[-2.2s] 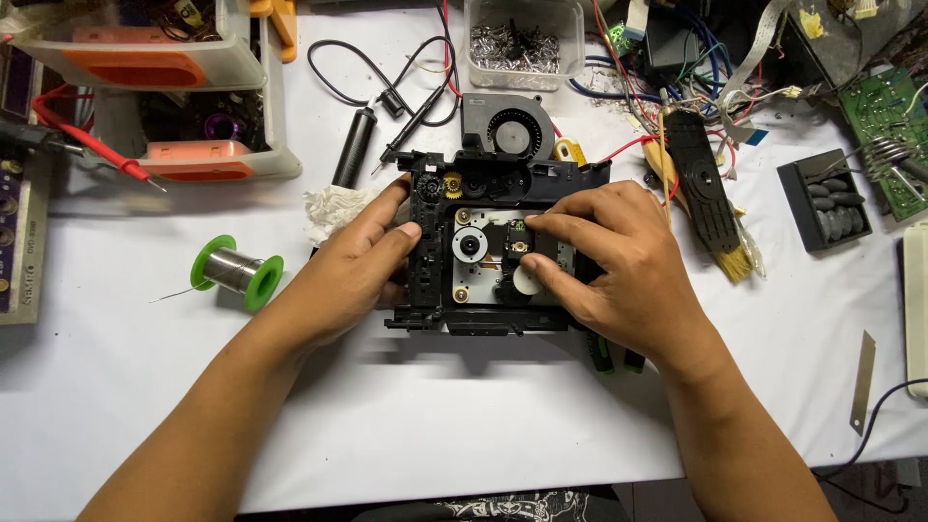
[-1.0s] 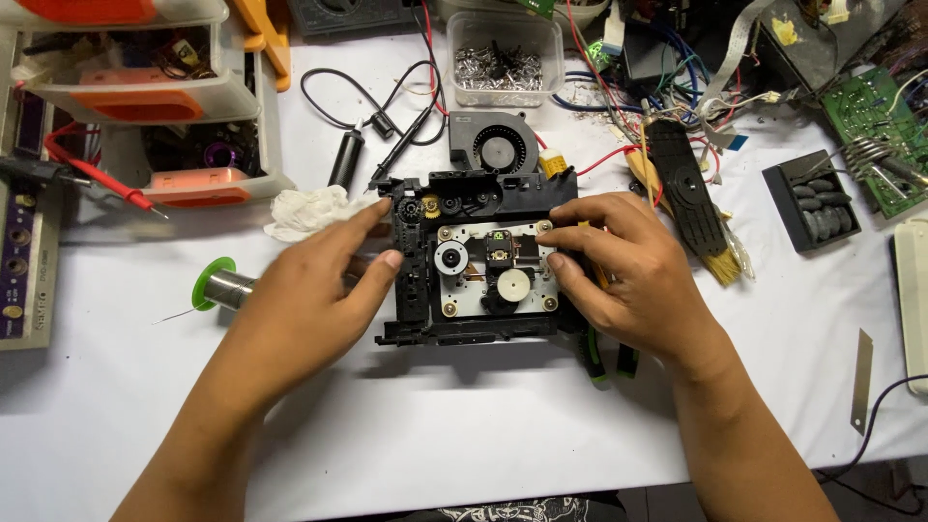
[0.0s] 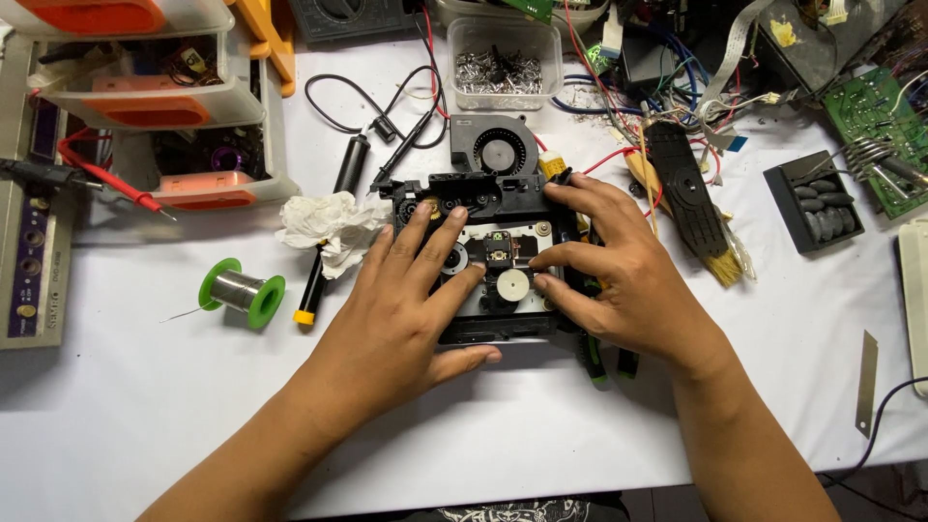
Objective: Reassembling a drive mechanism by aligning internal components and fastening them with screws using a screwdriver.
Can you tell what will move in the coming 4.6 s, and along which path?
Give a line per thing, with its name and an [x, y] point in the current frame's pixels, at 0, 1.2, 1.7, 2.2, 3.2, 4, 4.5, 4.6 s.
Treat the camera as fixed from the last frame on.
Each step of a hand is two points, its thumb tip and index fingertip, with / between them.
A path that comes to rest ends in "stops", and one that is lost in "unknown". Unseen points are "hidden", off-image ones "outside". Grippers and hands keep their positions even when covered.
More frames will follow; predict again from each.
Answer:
left hand: [494, 357]/[479, 267] [496, 352]/[481, 270] [495, 354]/[482, 271] [494, 354]/[483, 270] [495, 354]/[482, 273] [495, 354]/[500, 285] [493, 353]/[484, 288] [493, 356]/[484, 290]
right hand: [537, 278]/[538, 266] [537, 278]/[530, 263] [535, 278]/[529, 266] [536, 277]/[530, 265] [537, 276]/[533, 266] [536, 283]/[527, 262] [534, 298]/[516, 266] [532, 300]/[517, 271]

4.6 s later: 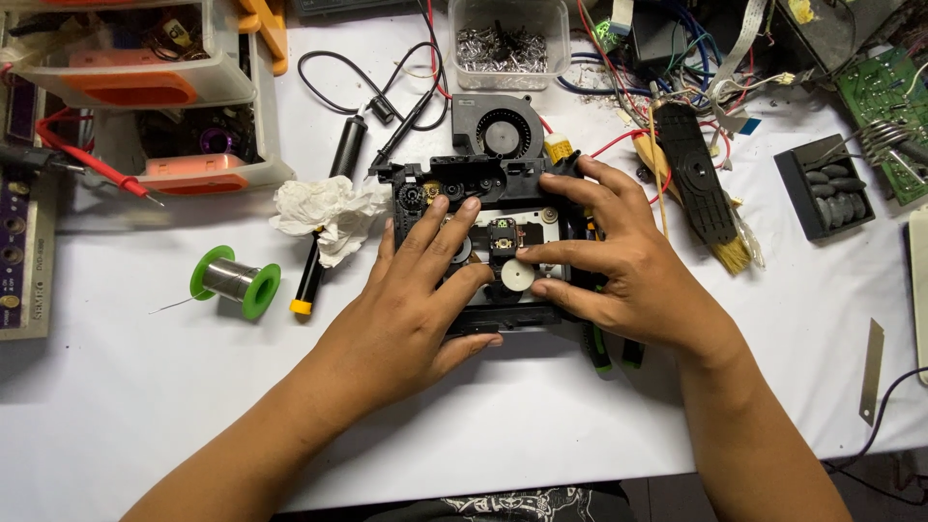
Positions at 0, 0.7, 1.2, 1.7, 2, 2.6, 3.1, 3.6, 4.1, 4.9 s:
left hand: [495, 345]/[486, 278] [495, 344]/[486, 275] [496, 345]/[489, 270] [495, 344]/[490, 269] [496, 344]/[489, 269] [496, 344]/[489, 267] [497, 343]/[487, 270] [495, 346]/[484, 258] [497, 343]/[500, 270] [497, 344]/[497, 285]
right hand: [536, 289]/[521, 258] [532, 287]/[527, 251] [519, 293]/[531, 219] [524, 288]/[533, 220] [527, 286]/[535, 221] [535, 274]/[537, 224] [539, 268]/[533, 218] [519, 290]/[531, 206] [528, 285]/[533, 210] [536, 272]/[536, 210]

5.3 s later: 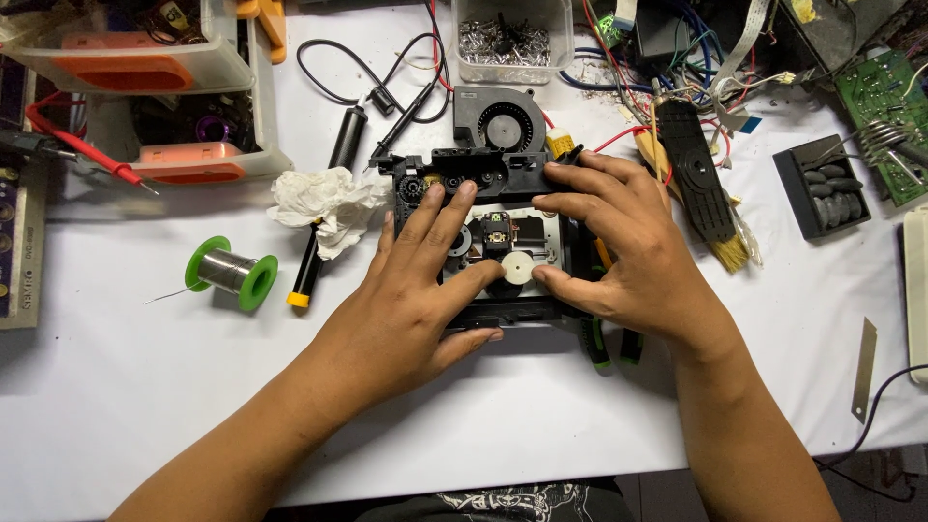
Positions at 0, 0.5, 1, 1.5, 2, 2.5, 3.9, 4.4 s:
left hand: [496, 339]/[494, 274] [497, 337]/[503, 268] [498, 338]/[504, 260] [496, 338]/[504, 266] [495, 339]/[495, 272] [498, 338]/[506, 261] [498, 339]/[500, 270] [497, 336]/[509, 257]
right hand: [537, 269]/[537, 203] [527, 281]/[536, 204] [525, 280]/[533, 202] [526, 280]/[533, 201] [533, 274]/[539, 198] [520, 286]/[533, 198] [533, 272]/[534, 202] [516, 288]/[529, 199]

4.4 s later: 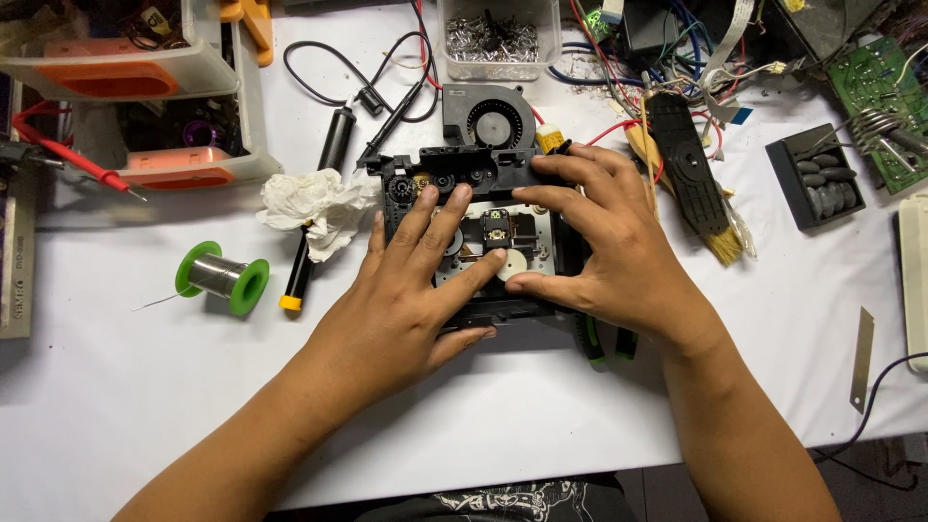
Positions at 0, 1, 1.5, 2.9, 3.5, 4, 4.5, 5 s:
left hand: [490, 335]/[500, 255] [491, 335]/[497, 260] [489, 336]/[495, 259] [491, 334]/[469, 261] [488, 335]/[473, 253] [491, 339]/[462, 223] [493, 340]/[462, 214] [492, 341]/[464, 214]
right hand: [507, 286]/[518, 196] [514, 284]/[523, 195] [517, 281]/[524, 190] [513, 293]/[519, 182] [527, 267]/[527, 181] [523, 255]/[532, 169] [519, 278]/[523, 179] [509, 287]/[523, 176]

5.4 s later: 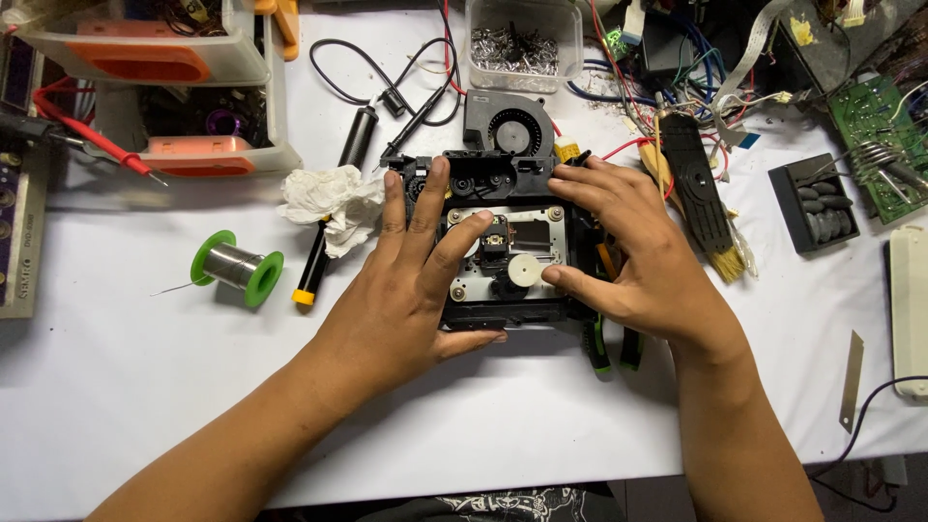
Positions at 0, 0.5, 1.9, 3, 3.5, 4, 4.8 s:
left hand: [502, 342]/[487, 219] [501, 342]/[486, 218] [502, 342]/[489, 218] [499, 339]/[471, 249] [498, 330]/[475, 268] stops
right hand: [545, 273]/[550, 186] [535, 284]/[546, 189] [530, 289]/[539, 192] [561, 237]/[555, 218] [542, 246]/[515, 242] stops

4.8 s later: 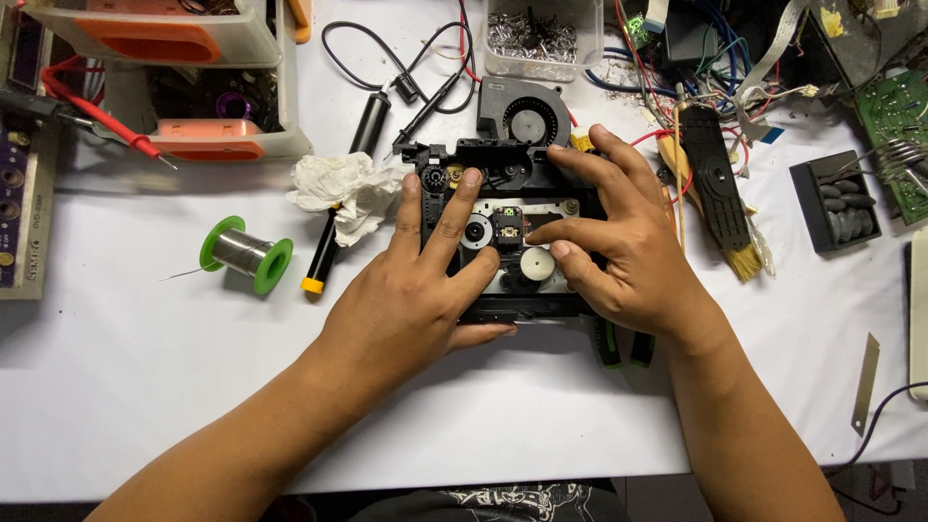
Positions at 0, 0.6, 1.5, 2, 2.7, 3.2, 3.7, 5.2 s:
left hand: [509, 326]/[482, 259] [507, 327]/[481, 260] [507, 327]/[483, 258] [507, 327]/[482, 261] [508, 328]/[481, 259] [508, 328]/[483, 259] [502, 327]/[477, 264] [431, 222]/[402, 156]
right hand: [556, 242]/[532, 240] [555, 243]/[531, 241] [555, 243]/[531, 240] [555, 243]/[531, 241] [554, 243]/[530, 240] [561, 240]/[531, 237] [587, 218]/[615, 132] [657, 184]/[654, 178]

